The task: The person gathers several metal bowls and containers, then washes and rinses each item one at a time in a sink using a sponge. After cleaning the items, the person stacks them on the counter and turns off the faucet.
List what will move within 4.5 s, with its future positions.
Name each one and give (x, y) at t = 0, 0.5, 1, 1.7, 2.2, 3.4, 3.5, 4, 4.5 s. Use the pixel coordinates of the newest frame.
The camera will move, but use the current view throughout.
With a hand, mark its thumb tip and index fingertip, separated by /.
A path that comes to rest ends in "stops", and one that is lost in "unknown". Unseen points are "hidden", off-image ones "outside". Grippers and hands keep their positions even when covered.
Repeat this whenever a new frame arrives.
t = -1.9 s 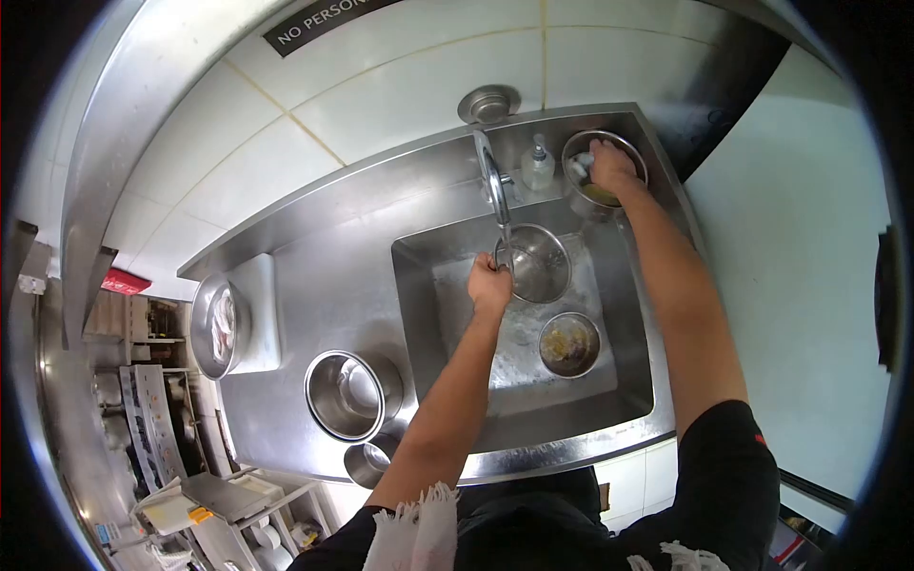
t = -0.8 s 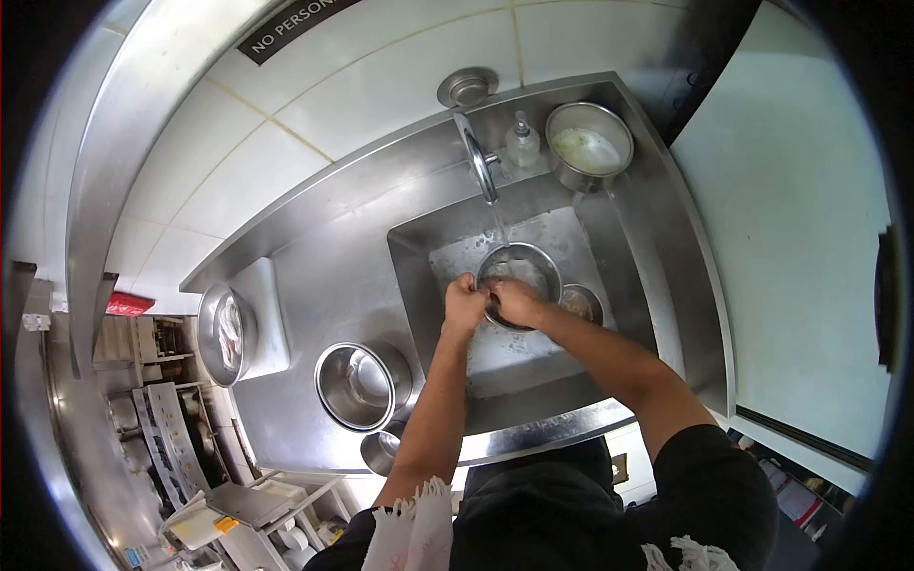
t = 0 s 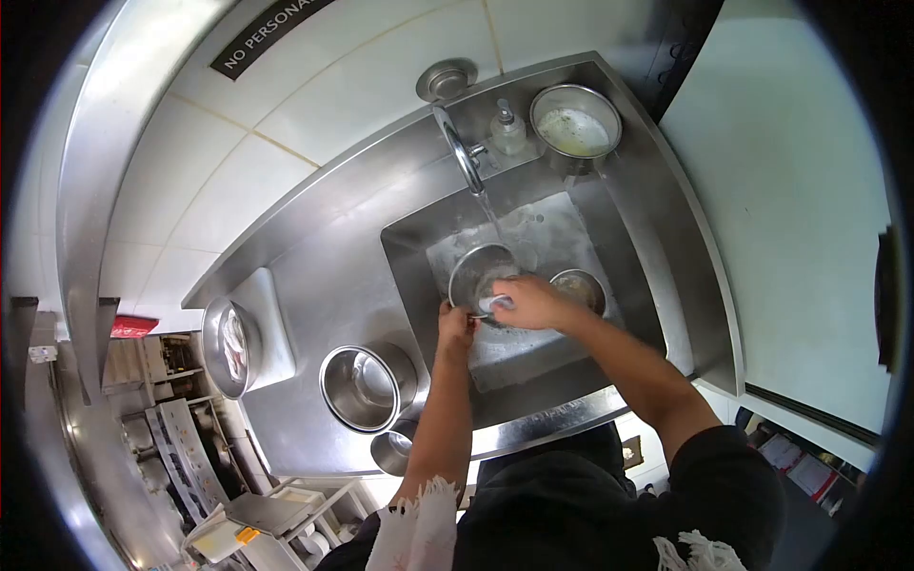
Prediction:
round steel container: (486, 281) (509, 302) (482, 275) (509, 245) (527, 228) (510, 265) (509, 271) (500, 263) (471, 226)
blue-green sponge: (493, 303) (498, 252) (531, 301) (554, 301) (561, 112) (561, 131) stops
left hand: (470, 305)/(467, 302) (484, 320)/(491, 309) (492, 299)/(494, 289) (479, 246)/(481, 229) (499, 202)/(502, 190) (481, 216)/(497, 237) (480, 224)/(491, 242) (469, 233)/(487, 209) (447, 251)/(432, 235)
right hand: (498, 307)/(499, 297) (500, 253)/(492, 245) (537, 279)/(531, 268) (556, 289)/(556, 287) (553, 120)/(570, 97) (525, 221)/(523, 234) (506, 249)/(516, 257) (480, 219)/(471, 190) (487, 255)/(484, 248)

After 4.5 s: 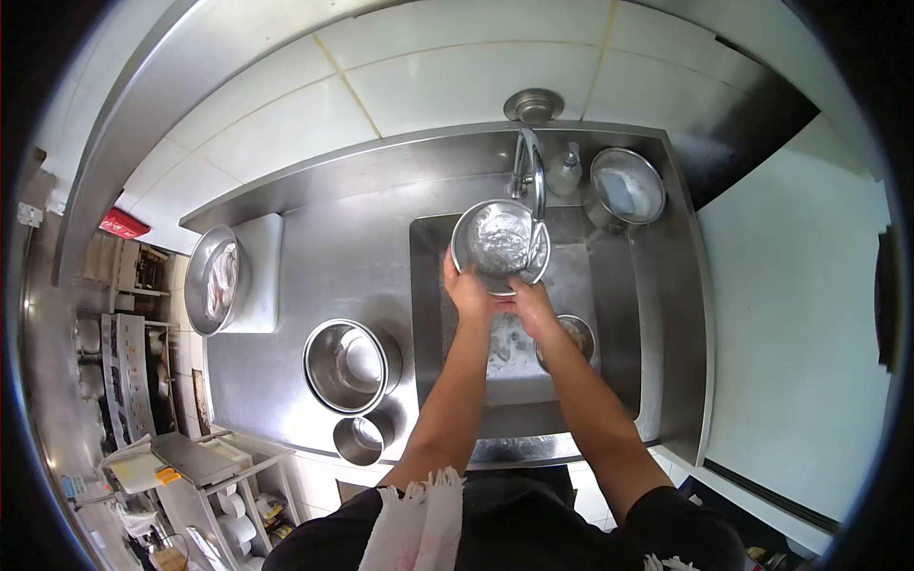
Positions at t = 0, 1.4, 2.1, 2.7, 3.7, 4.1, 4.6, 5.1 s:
round steel container: (501, 246) (461, 301) (336, 378) (330, 362) stops
round steel container: (571, 341) (571, 341) (571, 341) (571, 341) (567, 343) (576, 344) (546, 314) (520, 310)
blue-green sponge: (617, 191) (613, 181) (612, 163) (635, 225) (628, 338) (578, 352) (553, 351) (537, 270)
left hand: (477, 261)/(466, 241) (418, 321)/(429, 348) (302, 403)/(314, 414) (302, 389)/(310, 402) (561, 374)/(559, 368) (570, 355)/(568, 352) (516, 321)/(520, 307) (509, 313)/(516, 301)
right hand: (511, 277)/(507, 270) (614, 192)/(617, 175) (617, 171)/(621, 155) (644, 226)/(642, 203) (648, 327)/(633, 322) (578, 360)/(588, 335) (570, 323)/(551, 313) (539, 277)/(536, 260)

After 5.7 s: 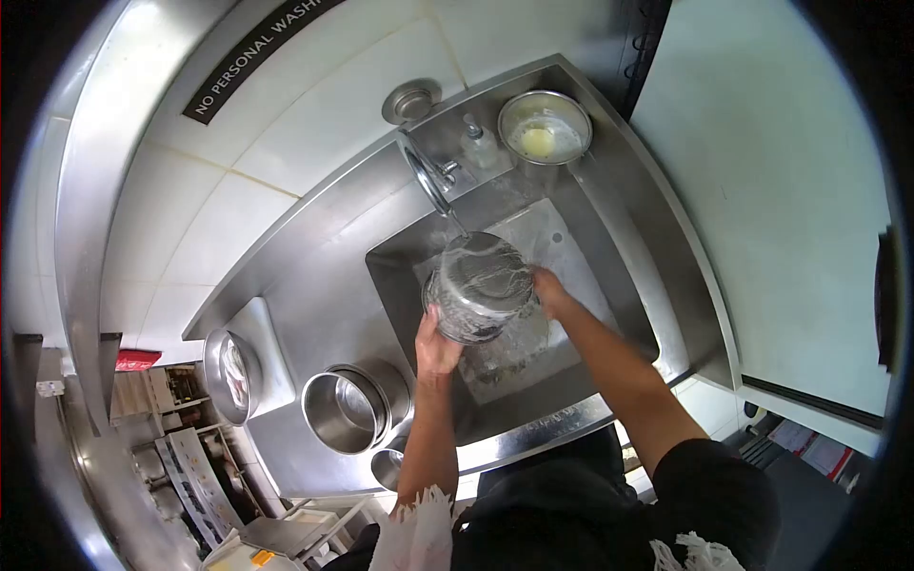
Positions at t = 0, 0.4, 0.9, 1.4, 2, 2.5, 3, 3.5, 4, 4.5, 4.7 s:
round steel container: (480, 287) (489, 267) (490, 296) (481, 271) (501, 257) (501, 261) (495, 249) (502, 265) (482, 283) (484, 303) (491, 305)
blue-green sponge: (531, 294) (523, 267) (506, 306) (488, 291) (533, 119) (536, 132) (544, 126) (480, 279) (472, 257) (478, 298) (478, 273)
left hand: (433, 306)/(446, 288) (454, 302)/(456, 296) (467, 273)/(447, 269) (455, 265)/(466, 267) (498, 244)/(468, 232) (490, 257)/(464, 249) (477, 245)/(460, 241) (462, 254)/(461, 251) (453, 283)/(454, 286) (455, 290)/(444, 287) (464, 304)/(456, 299)
right hand: (521, 260)/(512, 262) (506, 255)/(498, 257) (520, 326)/(508, 321) (501, 307)/(488, 296) (533, 126)/(545, 107) (545, 151)/(549, 132) (546, 136)/(551, 123) (472, 257)/(475, 255) (488, 268)/(482, 262) (493, 319)/(493, 319) (487, 298)/(490, 298)

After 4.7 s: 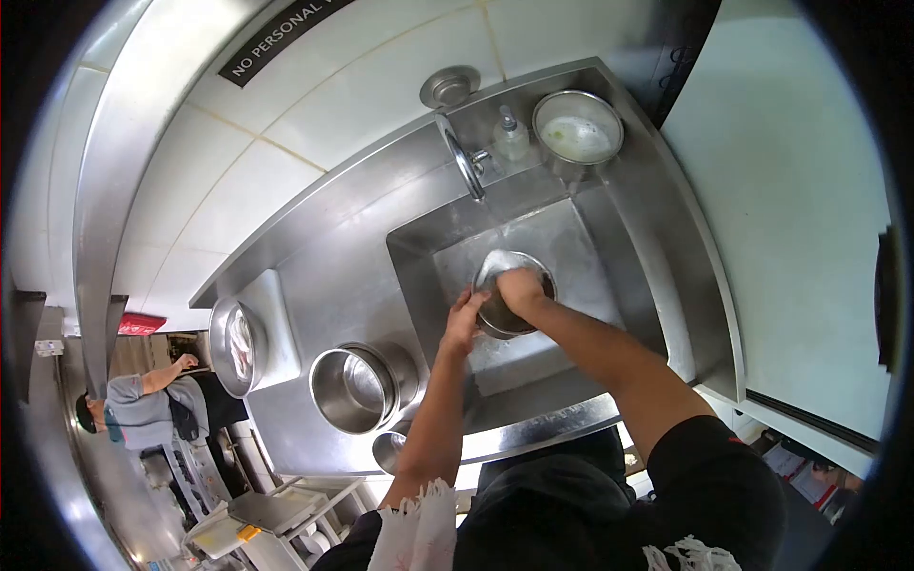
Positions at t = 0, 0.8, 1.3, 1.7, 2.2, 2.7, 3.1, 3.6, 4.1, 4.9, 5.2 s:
round steel container: (513, 294) (525, 296) (496, 266) (481, 280) (490, 299) (508, 296) (513, 296) (510, 298) (510, 297) (489, 260) (501, 249)
blue-green sponge: (498, 264) (510, 299) (517, 321) (507, 290) (512, 308) (503, 291) (495, 279) (485, 316) (492, 283) (562, 116) (564, 128)
left hand: (484, 292)/(474, 286) (501, 291)/(487, 278) (502, 297)/(495, 256) (480, 277)/(454, 259) (460, 288)/(455, 284) (475, 283)/(470, 276) (486, 291)/(473, 275) (480, 289)/(470, 273) (482, 292)/(471, 278) (461, 258)/(449, 250) (471, 244)/(460, 239)
right hand: (504, 289)/(507, 290) (489, 295)/(485, 295) (517, 314)/(518, 315) (519, 273)/(510, 277) (518, 320)/(518, 316) (485, 317)/(481, 308) (510, 303)/(513, 302) (493, 306)/(495, 302) (502, 293)/(504, 290) (565, 134)/(570, 122) (576, 130)/(577, 125)

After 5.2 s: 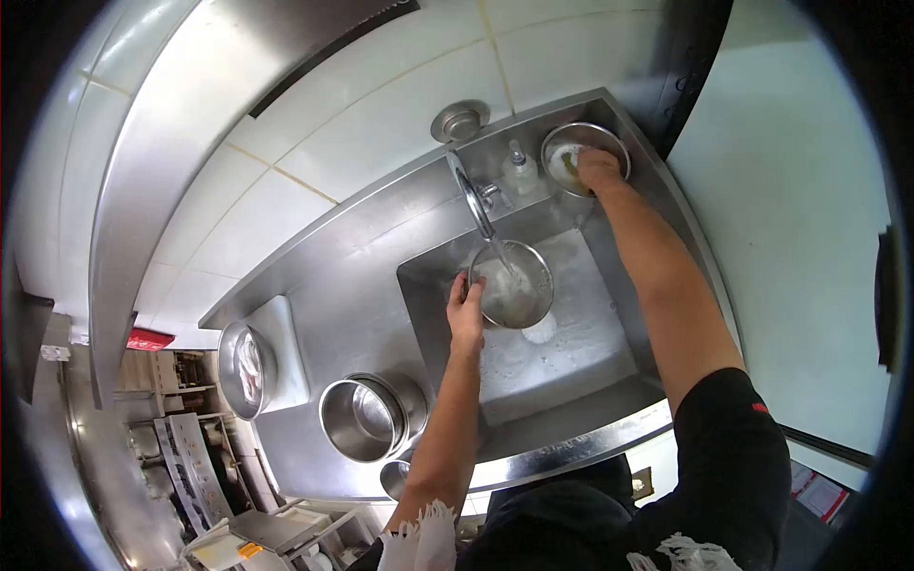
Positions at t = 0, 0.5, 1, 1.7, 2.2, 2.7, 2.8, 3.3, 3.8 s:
round steel container: (510, 284) (541, 266) (517, 303) (535, 332) (520, 367) (551, 352) (538, 346) (534, 350) (501, 318)
blue-green sponge: (573, 160) (558, 211) (532, 311) (536, 302) (522, 368) (543, 283) (538, 276) (537, 301) (515, 300)
left hand: (481, 280)/(470, 273) (515, 248)/(505, 248) (491, 291)/(478, 287) (508, 321)/(499, 319) (498, 338)/(503, 356) (511, 347)/(520, 345) (521, 349)/(523, 336) (518, 376)/(526, 354) (509, 313)/(517, 320)
right hand: (585, 162)/(585, 157) (560, 206)/(565, 199) (535, 325)/(539, 320) (531, 339)/(534, 335) (507, 373)/(508, 374) (535, 302)/(540, 282) (534, 296)/(538, 278) (545, 300)/(535, 307) (524, 314)/(530, 286)

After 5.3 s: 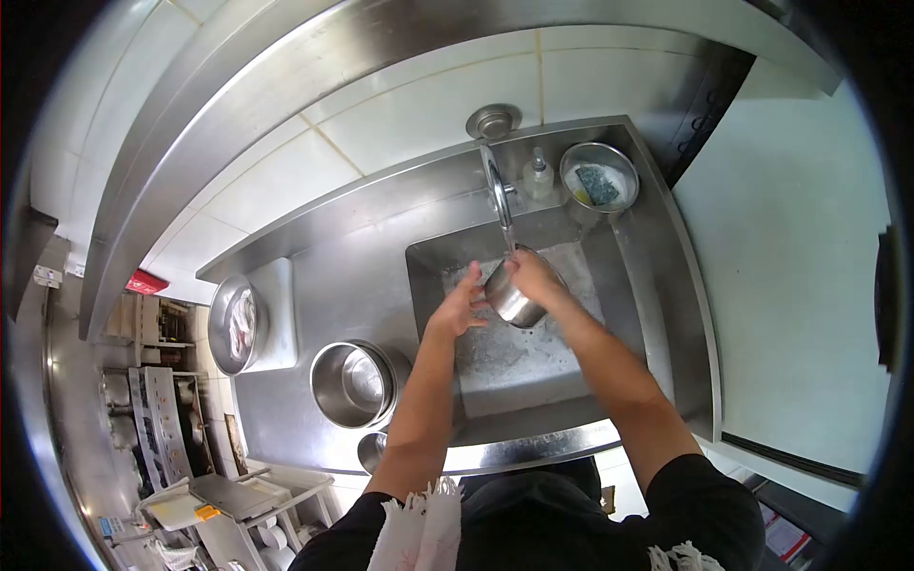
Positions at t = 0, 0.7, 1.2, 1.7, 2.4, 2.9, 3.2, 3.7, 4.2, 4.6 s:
round steel container: (517, 291) (516, 290) (515, 284) (492, 269) (504, 327) (461, 363) (464, 389) (301, 431) (318, 422) (307, 418)
small steel cup: (371, 453) (371, 453) (371, 453) (371, 453) (371, 453) (371, 453) (371, 453) (371, 453) (384, 453) (345, 462)
left hand: (473, 267)/(480, 275) (496, 270)/(493, 245) (485, 274)/(482, 260) (462, 268)/(467, 262) (483, 310)/(496, 296) (438, 346)/(453, 329) (436, 358)/(447, 338) (320, 426)/(323, 419) (321, 414)/(307, 409) (297, 432)/(333, 420)
right hand: (506, 266)/(511, 265) (518, 256)/(519, 242) (541, 268)/(541, 246) (520, 278)/(530, 262) (550, 267)/(540, 243) (507, 204)/(509, 203) (532, 275)/(531, 260) (403, 389)/(396, 372) (399, 446)/(401, 423) (367, 441)/(370, 427)

